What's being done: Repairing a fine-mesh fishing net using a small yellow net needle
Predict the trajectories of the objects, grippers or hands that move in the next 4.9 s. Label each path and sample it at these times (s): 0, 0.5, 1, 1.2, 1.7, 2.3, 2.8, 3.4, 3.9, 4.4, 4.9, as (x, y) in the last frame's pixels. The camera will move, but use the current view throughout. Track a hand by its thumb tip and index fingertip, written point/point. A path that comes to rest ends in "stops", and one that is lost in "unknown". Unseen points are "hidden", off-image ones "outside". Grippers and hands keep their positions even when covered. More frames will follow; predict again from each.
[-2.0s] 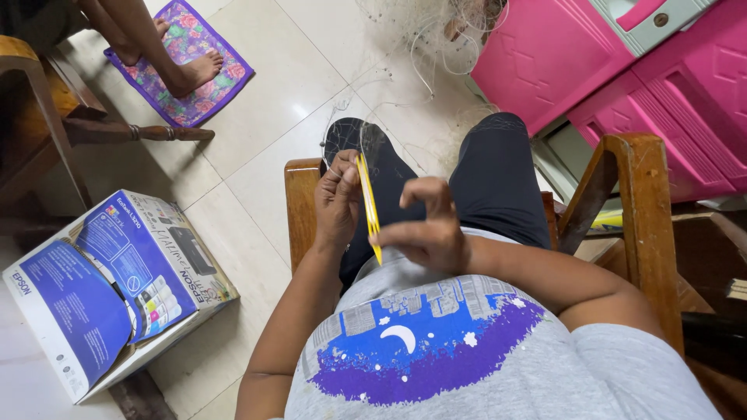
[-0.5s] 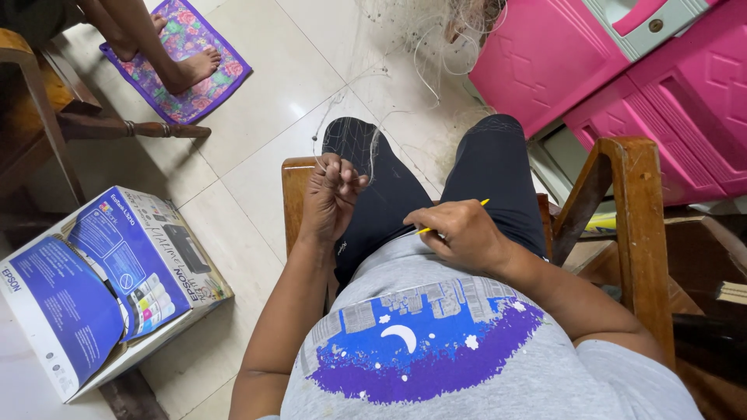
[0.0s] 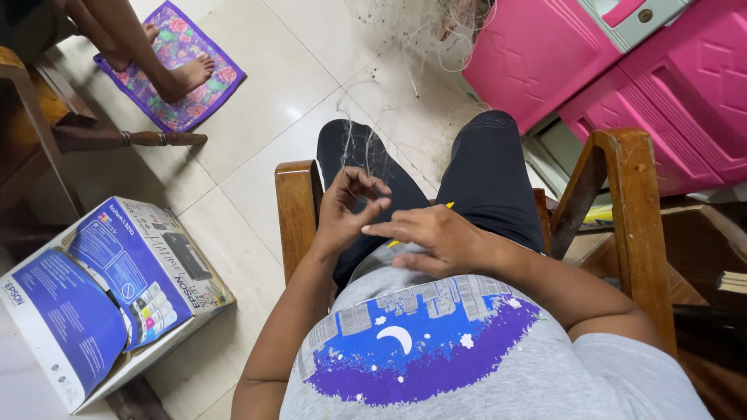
yellow net needle: (421, 225) (417, 167) (393, 188) (384, 203) (435, 192) (468, 183) (478, 168) (432, 184) (431, 167) (405, 153) (401, 163)
fine-mesh fishing net: (362, 149) (364, 149) (368, 153) (368, 152) (350, 147) (348, 147) (351, 146) (346, 145) (349, 149) (357, 149) (359, 148)
left hand: (389, 201)/(369, 183) (373, 190)/(361, 178) (375, 191)/(369, 181) (375, 190)/(368, 185) (341, 192)/(331, 188) (355, 181)/(332, 186) (359, 183)/(336, 188) (329, 180)/(336, 183) (342, 186)/(348, 184) (352, 188)/(358, 190) (353, 188)/(359, 194)
right hand: (394, 260)/(368, 233) (392, 173)/(388, 169) (387, 195)/(396, 186) (385, 204)/(386, 192) (453, 207)/(452, 197) (447, 181)/(447, 166) (458, 150)/(458, 152) (418, 180)/(416, 179) (408, 167)/(385, 169) (388, 156)/(382, 171) (388, 175)/(384, 186)

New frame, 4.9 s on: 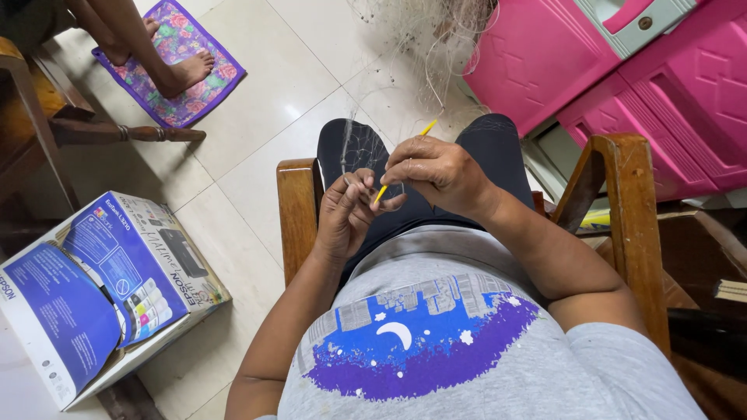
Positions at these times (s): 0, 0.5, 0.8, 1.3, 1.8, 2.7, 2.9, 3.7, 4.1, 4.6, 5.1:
yellow net needle: (405, 161) (407, 186) (382, 211) (440, 229) (425, 192) (432, 207) (438, 203) (440, 195) (432, 185) (422, 165) (421, 177)
fine-mesh fishing net: (362, 146) (358, 147) (357, 150) (334, 148) (335, 152) (364, 168) (367, 170) (338, 155) (336, 155) (331, 152) (330, 153)
left hand: (355, 186)/(361, 192) (339, 181)/(347, 205) (340, 183)/(345, 207) (300, 182)/(317, 195) (302, 199)/(318, 205) (339, 193)/(364, 176) (350, 206)/(371, 195) (344, 201)/(328, 206) (343, 192)/(322, 204) (332, 189)/(313, 200) (334, 190)/(314, 198)
right hand: (392, 173)/(387, 184) (382, 199)/(368, 207) (368, 223)/(355, 231) (461, 243)/(453, 239) (413, 202)/(405, 189) (413, 209)/(406, 212) (417, 207)/(410, 211) (413, 202)/(410, 205) (403, 196)/(399, 198) (392, 178)/(387, 177) (391, 187)/(385, 186)

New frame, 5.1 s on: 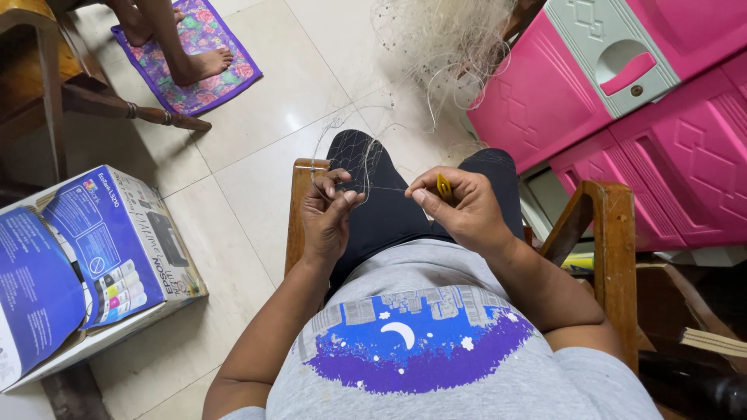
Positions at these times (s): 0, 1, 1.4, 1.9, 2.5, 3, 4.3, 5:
yellow net needle: (444, 187) (400, 200) (406, 170) (369, 198) (405, 190) (419, 215) (458, 209) (464, 211)
left hand: (351, 191)/(330, 196) (363, 190)/(346, 202) (362, 194)/(344, 201) (371, 200)/(345, 205) (374, 193)/(350, 202) (373, 193)/(350, 201) (355, 186)/(342, 190) (351, 182)/(336, 188)
right hand: (414, 193)/(409, 191) (407, 192)/(373, 188) (386, 181)/(382, 170) (368, 203)/(367, 195) (407, 198)/(397, 184) (386, 206)/(382, 205) (430, 207)/(427, 176) (443, 214)/(419, 190)

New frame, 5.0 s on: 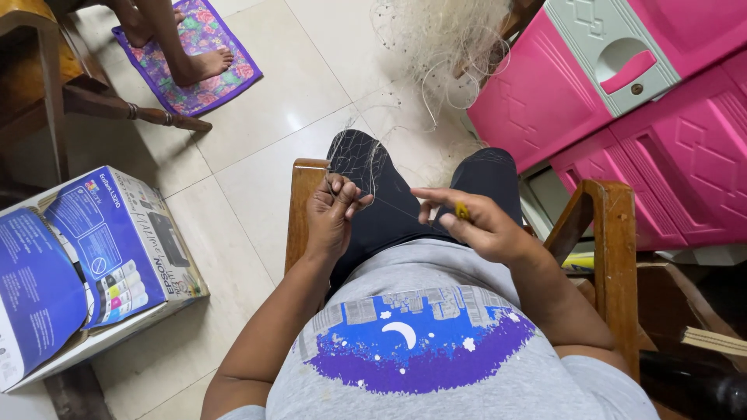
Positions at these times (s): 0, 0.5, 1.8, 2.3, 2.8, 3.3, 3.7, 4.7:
yellow net needle: (462, 211) (447, 206) hidden (428, 222) (457, 196) (429, 169) (418, 177) (395, 184)
fine-mesh fishing net: (356, 156) (354, 155) (370, 154) (374, 151) (365, 153) (369, 153) (372, 156) (379, 154)
left hand: (350, 183)/(335, 188) (349, 183)/(334, 188) (371, 195)/(358, 196) (365, 190)/(352, 191) (362, 186)/(349, 189) (363, 191)/(348, 191) (368, 201)/(354, 200) (370, 199)/(362, 205)
right hand: (441, 214)/(417, 191) (424, 207)/(415, 207) (392, 218)/(386, 225) (407, 241)/(402, 243) (469, 180)/(452, 166) (433, 176)/(421, 166) (398, 185)/(399, 186) (365, 218)/(361, 217)

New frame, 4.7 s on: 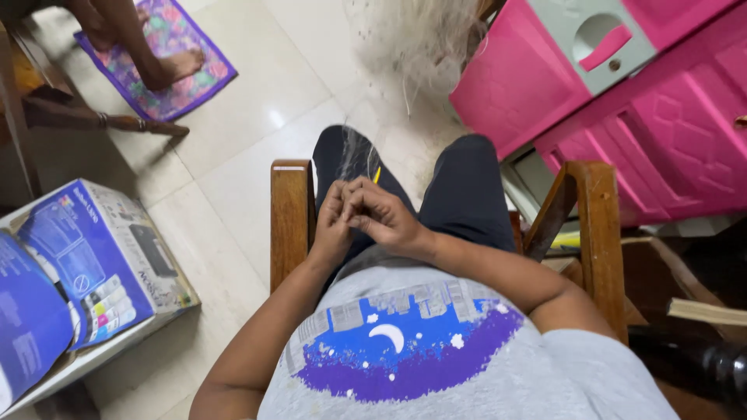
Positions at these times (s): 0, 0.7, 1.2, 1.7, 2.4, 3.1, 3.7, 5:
yellow net needle: (373, 182) (373, 240) (463, 212) (559, 220) (535, 205) (390, 175) (379, 175) (380, 211)
fine-mesh fishing net: (357, 152) (352, 156) (341, 153) (341, 153) (339, 160) stops
left hand: (351, 198)/(343, 204) (349, 198)/(337, 200) (338, 192)/(323, 194) (345, 195)/(327, 199) (354, 198)/(332, 213) (336, 191)/(322, 213) (339, 191)/(323, 209) (336, 186)/(321, 205)
right hand: (345, 218)/(341, 218) (373, 240)/(367, 241) (425, 234)/(414, 226) (537, 242)/(518, 239) (528, 201)/(509, 179) (361, 181)/(363, 173) (355, 178)/(361, 177) (395, 238)/(399, 228)

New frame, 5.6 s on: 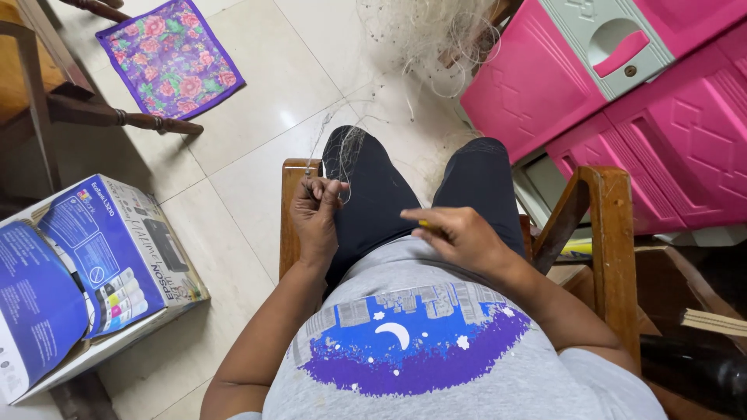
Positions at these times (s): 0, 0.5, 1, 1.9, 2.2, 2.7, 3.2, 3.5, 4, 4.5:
yellow net needle: (427, 224) (457, 253) (422, 154) (363, 143) (365, 139) (367, 148) (345, 171) (346, 177) (414, 205) (434, 237)
fine-mesh fishing net: (342, 152) (337, 152) (335, 151) (332, 158) (332, 159) (332, 155) (331, 150) (329, 148) (321, 146) (331, 148)
left hand: (336, 180)/(319, 197) (320, 174)/(305, 186) (307, 174)/(297, 184) (310, 176)/(300, 185) (318, 177)/(300, 184) (340, 186)/(307, 187) (339, 187)/(306, 188) (336, 182)/(305, 189) (319, 173)/(289, 183) (320, 176)/(290, 180)
right hand: (416, 231)/(404, 216) (428, 255)/(420, 255) (408, 148)/(390, 148) (352, 142)/(346, 158) (348, 143)/(333, 161) (351, 154)/(342, 164) (331, 245)/(314, 178) (341, 196)/(332, 194) (396, 216)/(399, 180) (410, 241)/(387, 233)

